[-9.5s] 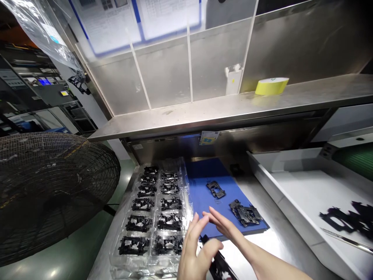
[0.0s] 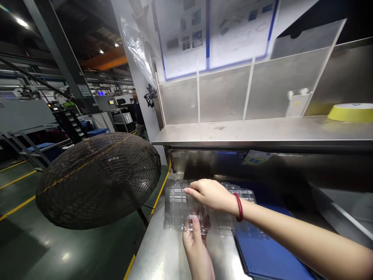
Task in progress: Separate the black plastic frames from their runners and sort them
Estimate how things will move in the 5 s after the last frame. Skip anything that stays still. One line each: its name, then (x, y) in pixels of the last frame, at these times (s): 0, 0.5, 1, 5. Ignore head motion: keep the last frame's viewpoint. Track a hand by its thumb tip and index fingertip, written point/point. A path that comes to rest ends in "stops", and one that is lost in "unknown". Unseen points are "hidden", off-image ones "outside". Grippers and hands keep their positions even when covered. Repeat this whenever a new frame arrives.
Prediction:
empty clear plastic tray: (207, 210) (207, 206) (211, 209) outside
left hand: (193, 214)/(194, 210) (197, 215)/(192, 207) (198, 217)/(195, 215) outside
right hand: (184, 188)/(195, 198) (183, 188)/(199, 196) (185, 192)/(197, 201) outside

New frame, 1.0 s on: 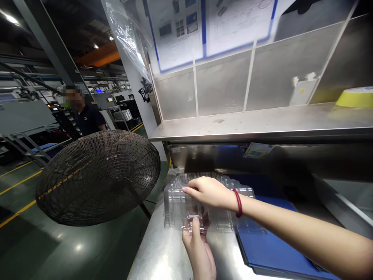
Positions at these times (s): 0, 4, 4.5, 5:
empty clear plastic tray: (207, 208) outside stops
left hand: (196, 213)/(194, 211) outside outside outside
right hand: (183, 188)/(196, 197) outside/(321, 279) outside outside/(336, 278)

